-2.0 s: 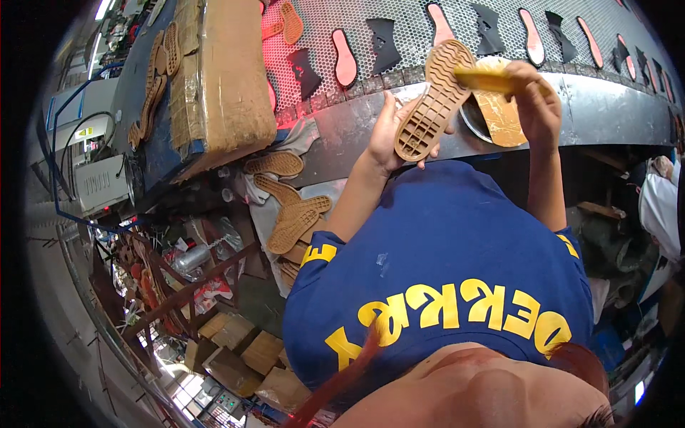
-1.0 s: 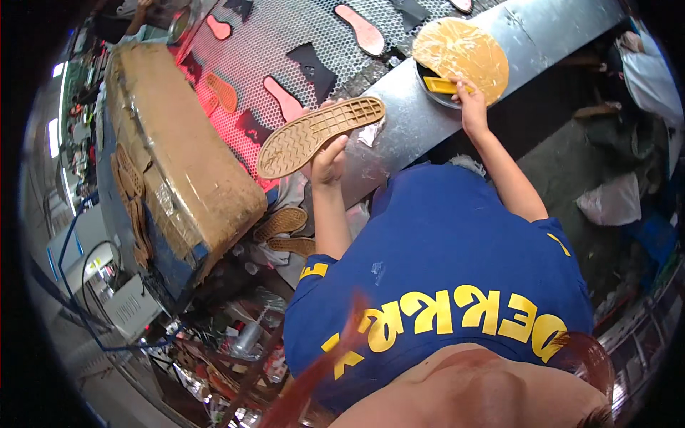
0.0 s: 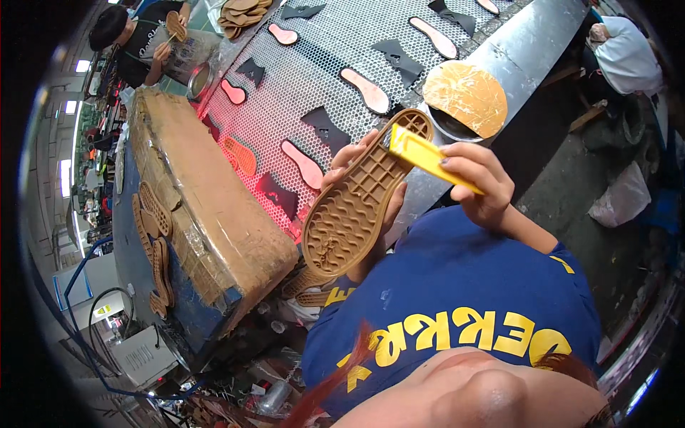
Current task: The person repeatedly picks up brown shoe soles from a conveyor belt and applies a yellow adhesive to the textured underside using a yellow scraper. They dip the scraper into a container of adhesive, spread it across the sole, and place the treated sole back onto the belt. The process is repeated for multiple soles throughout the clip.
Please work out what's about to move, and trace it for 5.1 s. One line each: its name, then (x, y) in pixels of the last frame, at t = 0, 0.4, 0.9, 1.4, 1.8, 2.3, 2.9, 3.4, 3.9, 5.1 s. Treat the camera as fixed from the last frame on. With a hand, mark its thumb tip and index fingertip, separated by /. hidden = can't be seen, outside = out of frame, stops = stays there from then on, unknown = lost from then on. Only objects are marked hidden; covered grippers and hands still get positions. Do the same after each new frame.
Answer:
brown rubber shoe sole: (362, 195) (353, 199) (356, 193) (357, 179) (359, 178) (358, 175) (375, 168) (376, 166) (362, 158) (372, 161)
yellow adhesive scraper brush: (433, 159) (426, 151) (404, 155) (377, 183) (387, 162) (375, 175) (364, 198) (379, 191) (397, 116) (384, 181)
left hand: (405, 194)/(353, 161) (403, 186)/(372, 144) (399, 159)/(370, 128) (393, 149)/(358, 130) (350, 144)/(359, 125) (355, 145)/(358, 124) (387, 162)/(390, 130) (375, 146)/(396, 133) (344, 168)/(391, 140) (364, 145)/(394, 123)
right hand: (445, 197)/(448, 161) (433, 181)/(440, 151) (415, 187)/(416, 153) (396, 218)/(398, 184) (392, 190)/(400, 162) (389, 211)/(389, 175) (391, 238)/(387, 201) (410, 232)/(400, 193) (408, 119)/(409, 106) (394, 184)/(383, 172)

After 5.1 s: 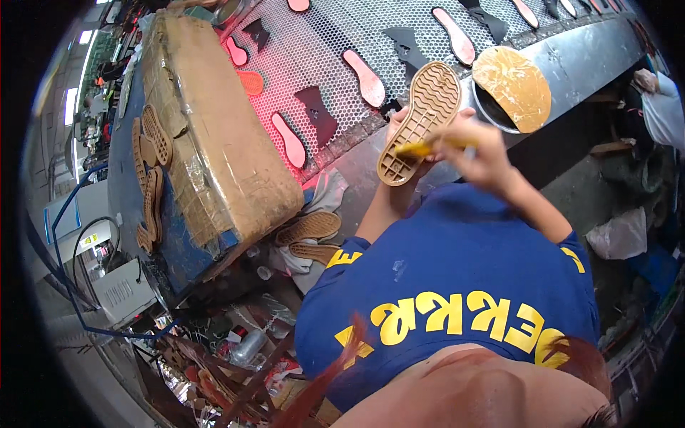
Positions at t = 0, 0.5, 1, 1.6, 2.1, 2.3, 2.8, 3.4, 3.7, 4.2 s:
brown rubber shoe sole: (421, 122) (417, 122) (419, 123) (257, 66) (262, 77) (265, 81) (271, 92) stops
brown rubber shoe sole: (309, 227) (309, 227) (309, 227) (309, 227) (309, 227) (313, 226) (314, 216) (370, 143) (382, 138) (427, 112)
yellow adhesive scraper brush: (431, 147) (432, 136) (435, 126) (493, 88) (499, 110) (488, 104) (504, 115) (496, 111) (499, 100) (479, 78)
left hand: (410, 103)/(446, 90) (406, 105)/(441, 97) (407, 107)/(439, 104) (268, 70)/(289, 45) (350, 199)/(330, 200) (343, 226)/(321, 206) (313, 220)/(306, 213) (372, 155)/(368, 154) (380, 146)/(383, 136) (394, 120)/(438, 115)
right hand: (440, 153)/(433, 136) (437, 132)/(432, 129) (442, 122)/(437, 114) (502, 83)/(499, 78) (507, 105)/(504, 99) (498, 97)/(494, 91) (509, 117)/(507, 111) (500, 114)/(499, 107) (513, 101)/(508, 96) (497, 96)/(494, 82)

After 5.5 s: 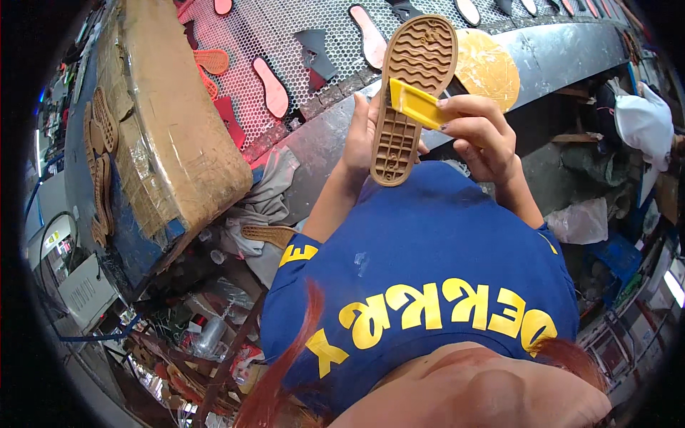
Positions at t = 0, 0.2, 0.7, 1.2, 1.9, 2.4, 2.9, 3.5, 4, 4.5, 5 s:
brown rubber shoe sole: (409, 100) (412, 103) (401, 96) (401, 96) (409, 110) (368, 82) (348, 111) (346, 115) (360, 115) (370, 116) (372, 117)
yellow adhesive scraper brush: (423, 107) (430, 75) (404, 131) (406, 136) (401, 156) (473, 81) (462, 89) (478, 77) (441, 89) (435, 91) (442, 88)
left hand: (348, 92)/(408, 86) (350, 89)/(418, 90) (343, 81)/(403, 74) (346, 76)/(406, 74) (362, 77)/(420, 88) (347, 90)/(365, 72) (379, 122)/(346, 83) (383, 120)/(342, 85) (396, 120)/(351, 81) (402, 125)/(362, 81) (401, 125)/(379, 82)
right hand: (450, 138)/(448, 122) (448, 112)/(449, 98) (422, 167)/(425, 153) (425, 165)/(427, 151) (435, 173)/(437, 166) (494, 82)/(487, 77) (461, 101)/(459, 90) (496, 84)/(487, 76) (444, 124)/(451, 97) (441, 128)/(445, 101) (446, 112)/(455, 96)

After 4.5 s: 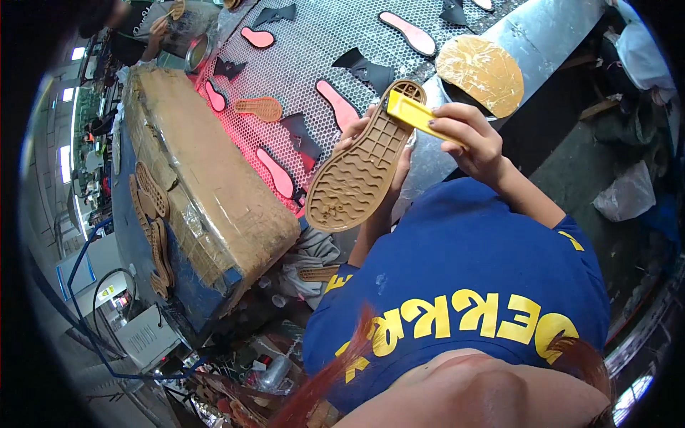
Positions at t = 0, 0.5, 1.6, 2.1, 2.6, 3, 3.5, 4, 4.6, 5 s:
brown rubber shoe sole: (364, 159) (363, 161) (365, 149) (370, 147) (378, 145) (384, 146) (385, 148) (385, 148) (361, 138) (376, 147)
yellow adhesive scraper brush: (423, 117) (430, 111) (387, 168) (375, 174) (369, 177) (369, 191) (369, 187) (364, 187) (450, 85) (463, 102)
left hand: (409, 154)/(360, 126) (408, 154)/(371, 124) (349, 130)/(361, 112) (405, 124)/(360, 110) (423, 131)/(380, 106) (429, 141)/(389, 110) (429, 145)/(389, 110) (431, 152)/(388, 119) (343, 130)/(389, 109) (345, 139)/(403, 121)
right hand: (438, 149)/(435, 123) (440, 132)/(443, 115) (401, 196)/(405, 167) (387, 206)/(391, 179) (387, 208)/(387, 182) (397, 220)/(392, 196) (387, 215)/(385, 189) (398, 205)/(393, 194) (472, 81)/(469, 63) (458, 105)/(465, 99)

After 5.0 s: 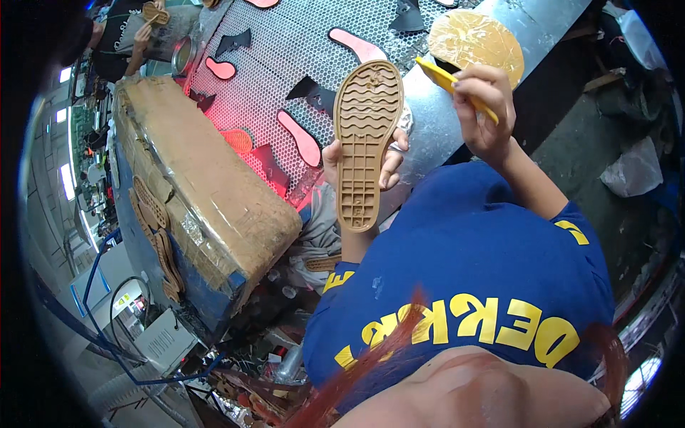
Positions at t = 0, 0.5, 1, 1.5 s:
brown rubber shoe sole: (365, 142) (356, 141) (355, 140) (375, 156)
yellow adhesive scraper brush: (455, 88) (459, 82) (478, 45) (380, 193)
left hand: (331, 137)/(392, 111) (308, 134)/(360, 92) (405, 148)/(335, 101) (401, 168)/(357, 117)
right hand: (450, 92)/(457, 85) (462, 85)/(455, 80) (500, 45)/(495, 38) (424, 245)/(415, 204)

